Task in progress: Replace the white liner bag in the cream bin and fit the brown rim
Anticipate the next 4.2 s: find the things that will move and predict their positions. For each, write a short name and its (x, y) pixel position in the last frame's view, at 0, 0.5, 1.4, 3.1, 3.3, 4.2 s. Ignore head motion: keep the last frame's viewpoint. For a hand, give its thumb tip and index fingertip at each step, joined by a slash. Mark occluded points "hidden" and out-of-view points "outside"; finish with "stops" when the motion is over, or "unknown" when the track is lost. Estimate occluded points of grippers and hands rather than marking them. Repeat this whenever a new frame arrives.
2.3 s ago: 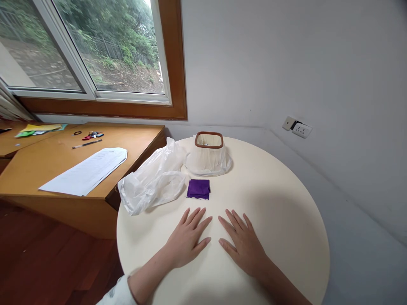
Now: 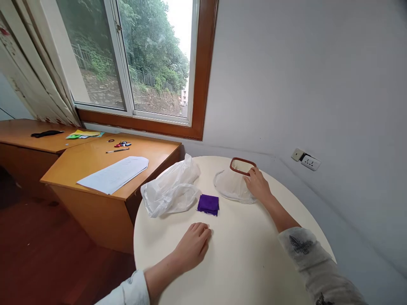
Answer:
cream plastic bin: (240, 180) (255, 194) (248, 226) hidden hidden (244, 229)
brown bin rim: (244, 167) (260, 180) (253, 206) (248, 200) (249, 200) (278, 180)
white liner bag with paper scraps: (236, 184) (251, 198) (245, 232) hidden hidden (243, 233)
left hand: (205, 240)/(213, 239) (213, 237)/(216, 239) (243, 244)/(228, 196) unknown
right hand: (246, 176)/(247, 175) (264, 193)/(265, 191) (262, 235)/(253, 222) (255, 222)/(251, 221) (254, 222)/(250, 221) (278, 200)/(275, 200)

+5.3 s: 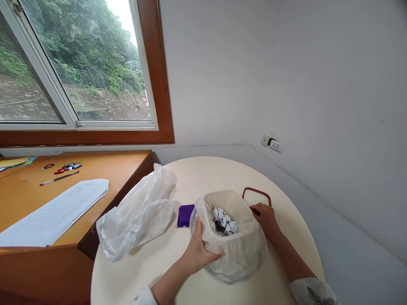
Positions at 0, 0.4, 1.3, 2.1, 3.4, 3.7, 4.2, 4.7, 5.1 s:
brown bin rim: (257, 202) (260, 202) (266, 204) (268, 207) stops
white liner bag with paper scraps: (231, 239) (232, 237) (229, 233) (226, 232) (225, 227) (224, 220) (227, 213) (231, 223) (232, 213)
folded purple cloth: (186, 215) (186, 215) (186, 212) (176, 210) (172, 234) stops
left hand: (224, 253)/(206, 211) (223, 247)/(209, 211) (196, 219)/(193, 204) (189, 217)/(185, 208) (188, 213)/(190, 211) (181, 200)/(181, 198) (166, 200)/(170, 196) (175, 238)/(182, 211) (177, 185)/(174, 190)
right hand: (251, 209)/(249, 210) (253, 210)/(251, 210) (257, 205)/(255, 204) (249, 213)/(247, 210) (259, 209)/(255, 205) (263, 201)/(261, 193) (281, 196)/(273, 188) (286, 230)/(269, 213) (281, 209)/(282, 215)

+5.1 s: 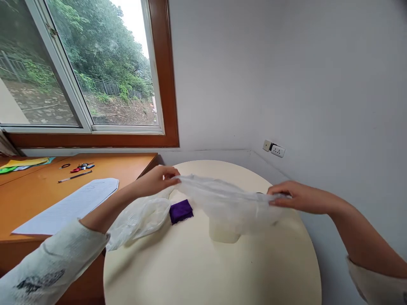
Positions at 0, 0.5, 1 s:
white liner bag with paper scraps: (229, 206) (226, 176) (224, 175)
left hand: (182, 180)/(179, 185) (209, 144)/(207, 149) (228, 140)/(224, 141)
right hand: (272, 203)/(273, 209) (244, 136)/(244, 140) (233, 132)/(229, 128)

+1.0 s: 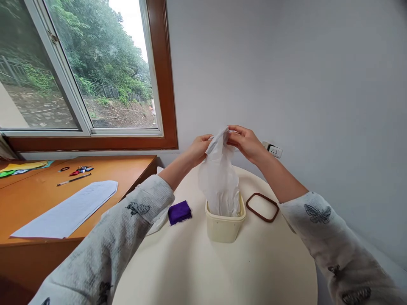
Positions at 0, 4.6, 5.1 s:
white liner bag with paper scraps: (219, 175) (220, 218) (219, 216)
left hand: (224, 142)/(219, 142) (222, 209)/(221, 194) (217, 206)/(217, 195)

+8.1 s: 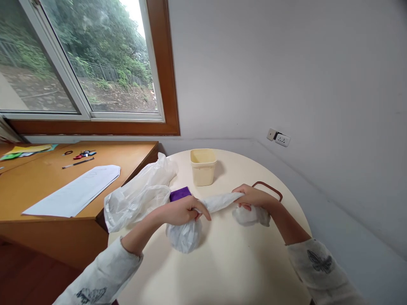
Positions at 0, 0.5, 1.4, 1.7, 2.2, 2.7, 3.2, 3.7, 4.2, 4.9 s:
white liner bag with paper scraps: (191, 225) (189, 218) (203, 210) (206, 215) (212, 221) (204, 220) (200, 221) (214, 250) (213, 243) (218, 232)
left hand: (193, 216)/(211, 224) (197, 203)/(213, 204) (200, 201)/(203, 198) (200, 203)/(200, 203) (208, 201)/(213, 187) (210, 192)/(208, 178) (206, 207)/(215, 203) (209, 236)/(211, 246) (208, 237)/(207, 247) (215, 215)/(222, 219)
right hand: (237, 202)/(238, 206) (244, 206)/(238, 208) (233, 221)/(222, 223) (225, 231)/(222, 236) (220, 227)/(225, 231) (207, 227)/(206, 229) (233, 214)/(220, 216) (202, 184)/(193, 191) unknown

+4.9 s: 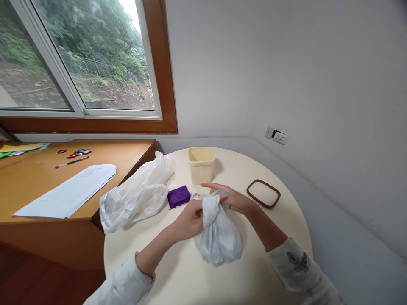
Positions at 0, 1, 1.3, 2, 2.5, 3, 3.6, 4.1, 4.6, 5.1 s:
white liner bag with paper scraps: (217, 231) (215, 232) (217, 230) (210, 223) (207, 224) (204, 228) (207, 227) (209, 224) (206, 223) (210, 224)
left hand: (214, 214)/(221, 218) (212, 209)/(218, 204) (209, 204)/(215, 196) (208, 204)/(211, 195) (211, 211)/(212, 207) (202, 208)/(200, 210) (210, 206)/(211, 208) (208, 208)/(207, 208) (210, 206)/(210, 206) (205, 204)/(206, 206)
right hand: (215, 202)/(205, 191) (214, 218)/(211, 214) (211, 212)/(211, 212) (220, 196)/(218, 187) (214, 204)/(204, 194) (205, 203)/(212, 203) (216, 199)/(217, 199) (210, 205)/(213, 201) (212, 203)/(211, 204) (212, 200)/(209, 203)

